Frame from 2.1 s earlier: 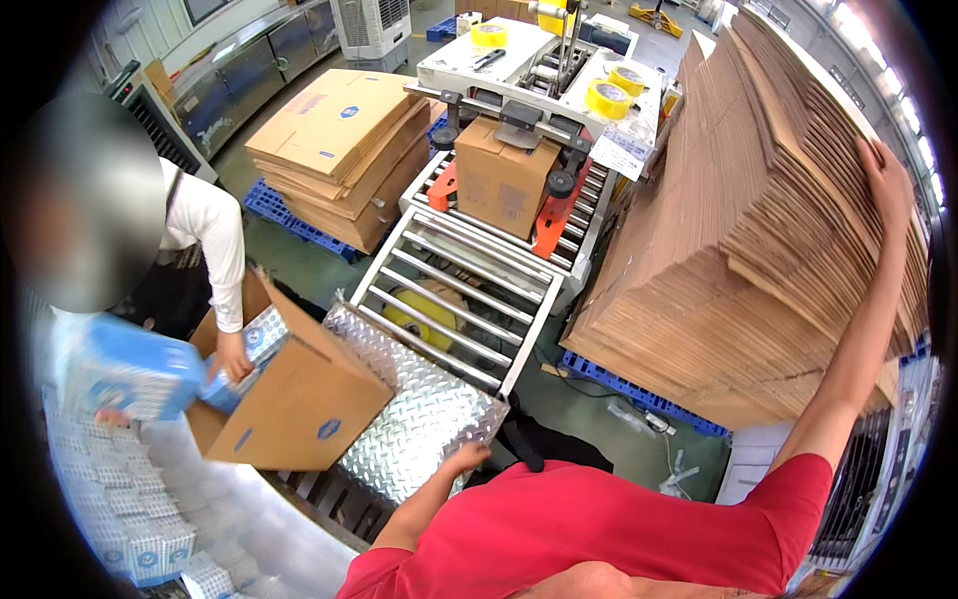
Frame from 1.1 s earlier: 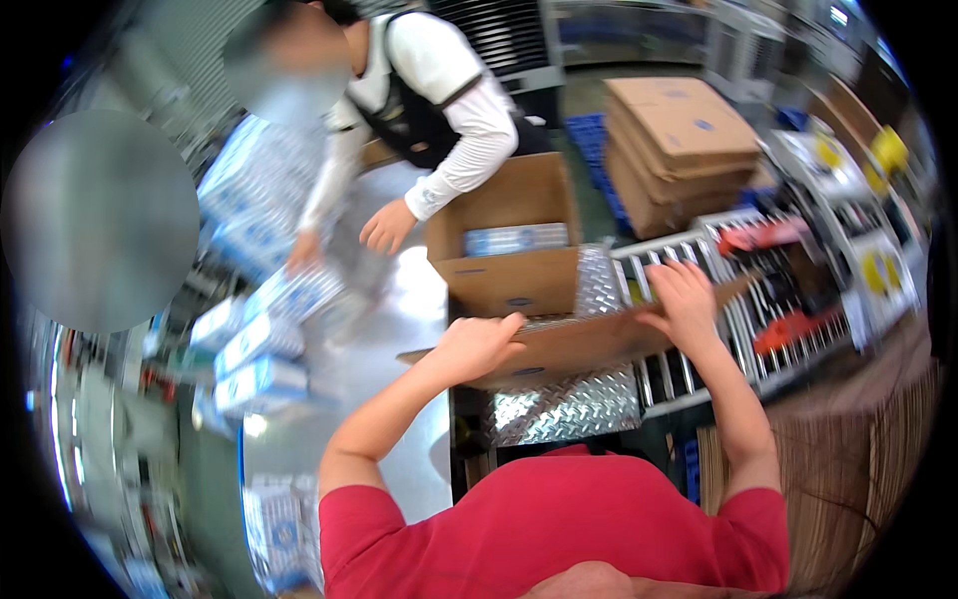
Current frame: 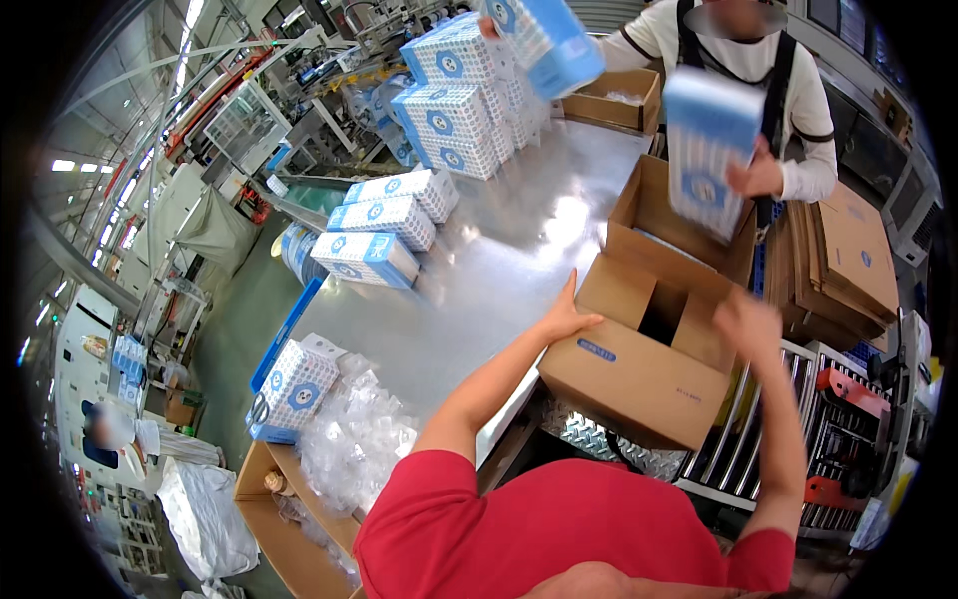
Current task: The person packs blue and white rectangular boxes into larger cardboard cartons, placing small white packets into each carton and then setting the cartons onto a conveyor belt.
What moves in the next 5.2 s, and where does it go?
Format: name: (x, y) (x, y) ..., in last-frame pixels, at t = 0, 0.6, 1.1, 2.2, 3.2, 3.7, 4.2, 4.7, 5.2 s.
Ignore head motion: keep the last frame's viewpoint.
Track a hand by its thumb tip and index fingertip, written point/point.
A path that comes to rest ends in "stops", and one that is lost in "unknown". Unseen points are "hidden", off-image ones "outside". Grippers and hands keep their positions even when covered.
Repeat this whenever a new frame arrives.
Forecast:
brown cardboard carton: (647, 347) (696, 383) (691, 412) (639, 365) stops
blue and white box: (364, 258) (364, 258) (364, 258) (468, 276) (789, 350) (631, 393) (621, 376) stops
blue and white box: (382, 220) (382, 220) (382, 220) (353, 246) (623, 405) (608, 400) stops
blue and white box: (401, 190) (401, 190) (401, 190) (401, 190) (401, 190) (401, 190) (491, 231) (483, 316) (752, 313)
blue and white box: hidden hidden hidden (376, 209) (376, 209) (376, 209) (376, 209) (435, 273) (520, 262)
left hand: (600, 313)/(579, 271) (703, 448)/(721, 405) (607, 406)/(599, 384) (376, 259)/(387, 241) (608, 412)/(641, 382) (566, 300)/(573, 273) (492, 244)/(518, 206) (442, 278)/(446, 275) (501, 283)/(511, 237)
right hand: (716, 330)/(731, 304) (782, 456)/(771, 445) (758, 450)/(763, 432) (510, 303)/(472, 305) (806, 390)/(793, 368) (640, 414)/(629, 387) (588, 270)/(557, 239) (520, 345)/(483, 328) (772, 391)/(766, 359)

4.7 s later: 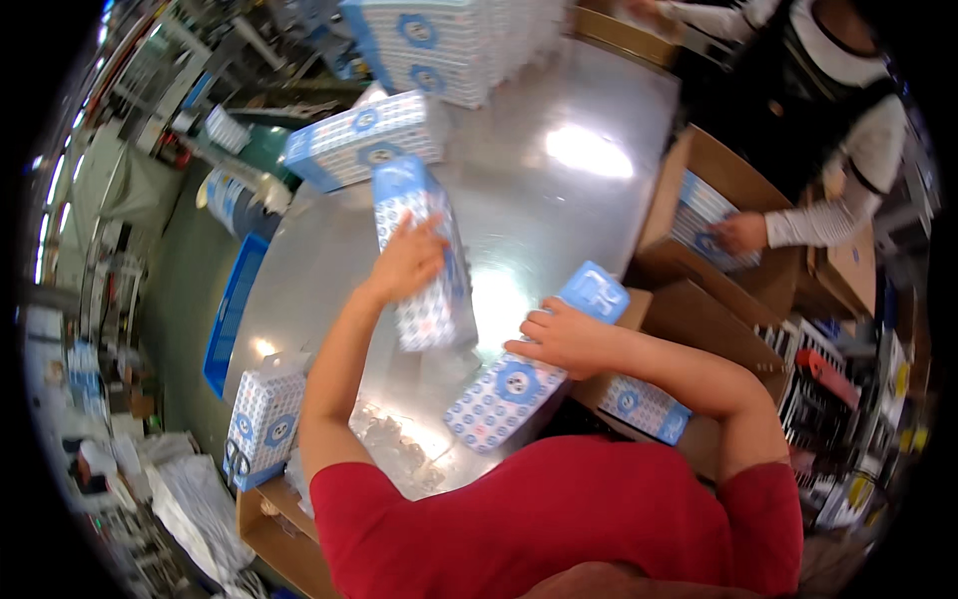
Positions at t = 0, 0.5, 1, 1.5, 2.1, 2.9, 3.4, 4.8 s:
blue and white box: (531, 359) (814, 376) (812, 393) (661, 355) stops
blue and white box: (419, 255) (557, 260) (628, 390) (651, 427) stops
blue and white box: (364, 139) (364, 139) (364, 139) (364, 139) (364, 139) (364, 139) (364, 139) (432, 188)
small translucent white packets: hidden hidden hidden hidden (333, 372) (622, 358) (647, 348) hidden
left hand: (435, 268)/(438, 261) (534, 292)/(558, 236) (652, 441)/(662, 422) (628, 392)/(631, 373) (357, 399)/(337, 365) (608, 372)/(606, 357) (634, 362)/(636, 351) (449, 239)/(413, 196)
right hand: (556, 365)/(510, 348) (800, 429)/(795, 389) (782, 451)/(790, 418) (645, 369)/(634, 341) (647, 378)/(641, 348) (642, 363)/(638, 353) (654, 348)/(661, 335) (635, 342)/(639, 317)

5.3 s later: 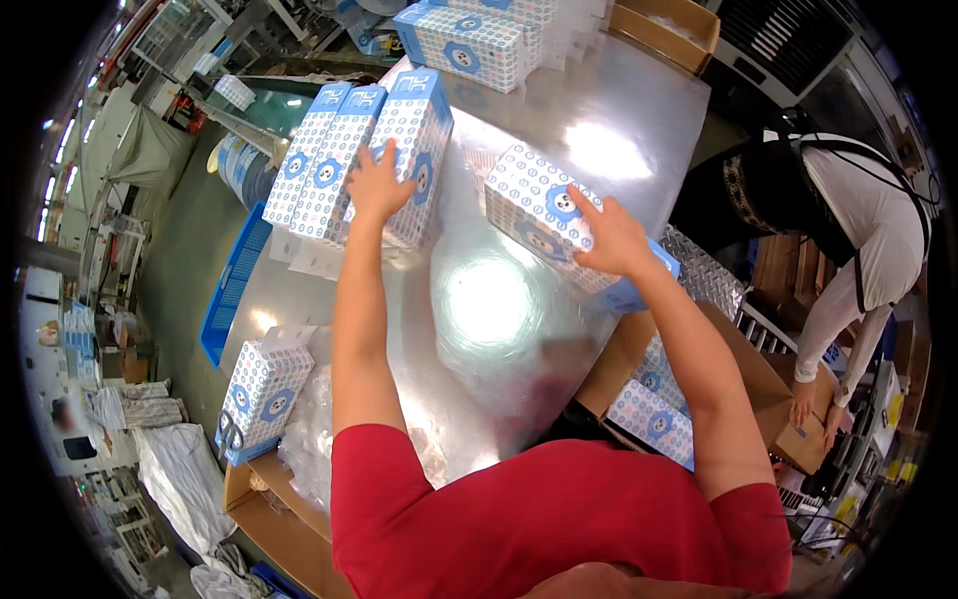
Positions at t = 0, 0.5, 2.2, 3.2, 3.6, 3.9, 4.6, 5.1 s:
brown cardboard carton: (666, 386) (666, 386) (715, 419) (735, 414) (821, 426) (840, 439) (837, 461) hidden
blue and white box: (569, 225) (827, 406) (723, 375) hidden hidden hidden hidden hidden
blue and white box: (407, 154) (477, 288) (703, 412) hidden hidden hidden hidden hidden
left hand: (406, 187)/(386, 144) (463, 299)/(449, 229) (672, 411)/(687, 384) (678, 391)/(666, 368) (789, 407)/(787, 376) (812, 416)/(811, 387) (652, 442)/(649, 432) (792, 427)/(795, 424)
right hand: (583, 261)/(574, 192) (811, 433)/(806, 399) (706, 450)/(724, 409) (749, 410)/(766, 406) (814, 416)/(824, 407) (804, 437)/(816, 431) unknown

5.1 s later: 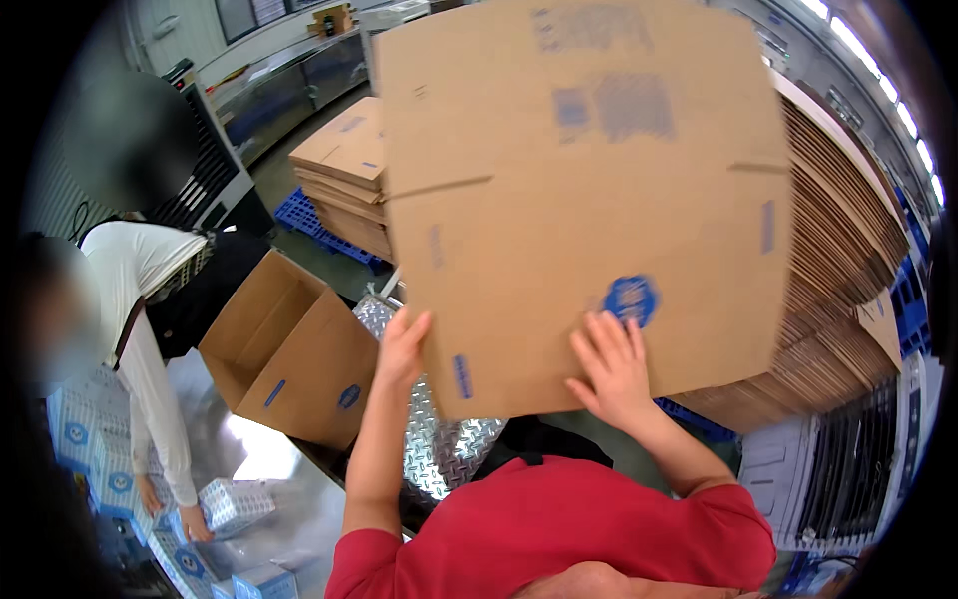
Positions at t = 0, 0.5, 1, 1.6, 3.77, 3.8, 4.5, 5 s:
brown cardboard carton: (584, 210) (421, 373) (365, 425) (360, 408) (374, 414) stops
blue and white box: hidden hidden hidden outside outside outside (247, 562) (266, 547)
blue and white box: hidden outside outside outside outside outside (305, 559) (299, 345)
left hand: (419, 315)/(427, 300) (366, 429)/(345, 403) (317, 476)/(306, 482) (324, 466)/(282, 464) outside outside (273, 553)/(225, 529) (291, 563)/(246, 547)
right hand: (577, 381)/(585, 340) (462, 335)/(430, 296) (466, 406)/(459, 395) (335, 334)/(334, 307) (359, 521)/(309, 511) (352, 535)/(300, 527) (331, 575)/(299, 594) (390, 335)/(351, 293)

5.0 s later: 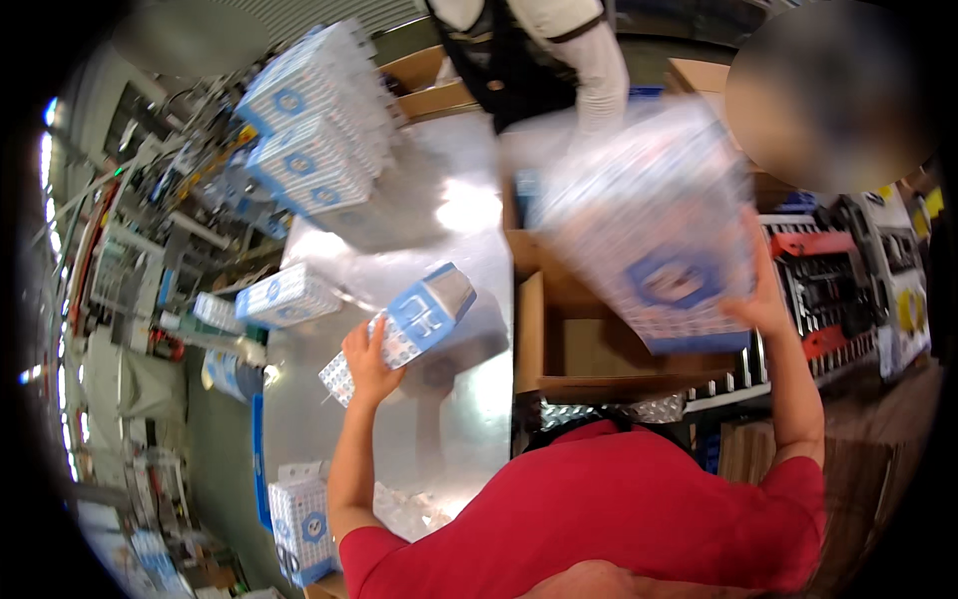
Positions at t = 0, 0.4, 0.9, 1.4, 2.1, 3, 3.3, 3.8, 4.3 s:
blue and white box: (401, 332) (626, 350) (614, 391) (614, 390) (614, 390) (614, 390) hidden hidden hidden
blue and white box: (651, 240) (765, 281) (609, 347) (569, 353) hidden hidden hidden hidden hidden
blue and white box: (287, 297) (287, 297) (287, 297) (348, 299) (463, 390) (780, 333) (733, 294) (613, 344) (621, 333)
blue and white box: hidden hidden (269, 346) (269, 346) (342, 358) (617, 308) (584, 385) (605, 392) (608, 388)
left hand: (400, 356)/(380, 315) (599, 378)/(621, 326) (591, 401)/(598, 381) (369, 303)/(367, 265) (341, 414)/(319, 372) (568, 366)/(574, 311) (631, 379)/(631, 366) (576, 394)/(572, 370) (405, 510)/(371, 498)
right hand: (718, 308)/(716, 244) (793, 315)/(767, 289) (628, 366)/(594, 345) (544, 328)/(520, 312) (469, 396)/(418, 404) (798, 343)/(784, 319) (741, 355)/(735, 314) (603, 368)/(582, 342) (604, 349)/(596, 331)

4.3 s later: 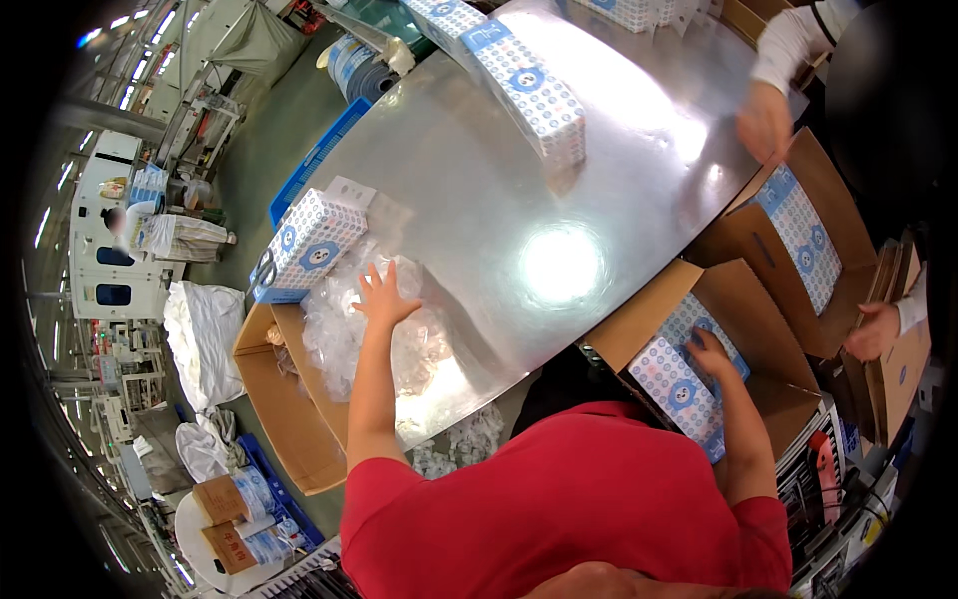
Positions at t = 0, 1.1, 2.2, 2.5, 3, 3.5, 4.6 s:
small translucent white packets: (382, 282) (692, 339) (671, 331) (685, 316) hidden hidden hidden
small translucent white packet: hidden hidden hidden (458, 301) (589, 350) (688, 327) hidden
blue and white box: (524, 87) (524, 87) (524, 87) (524, 87) (524, 87) (565, 162) (766, 302)
blue and white box: hidden hidden hidden hidden (549, 41) (549, 41) (534, 189)
left hand: (414, 302)/(396, 266) (694, 311)/(701, 321) (672, 323)/(674, 312) (470, 296)/(470, 286) (568, 332)/(571, 325) (602, 188)/(594, 166) (514, 205)/(529, 137)
right hand: (686, 348)/(693, 328) (713, 349)/(712, 336) (673, 340)/(670, 324) (687, 338)/(677, 309) (639, 370)/(642, 346) (681, 333)/(684, 320) (755, 412)/(792, 357)

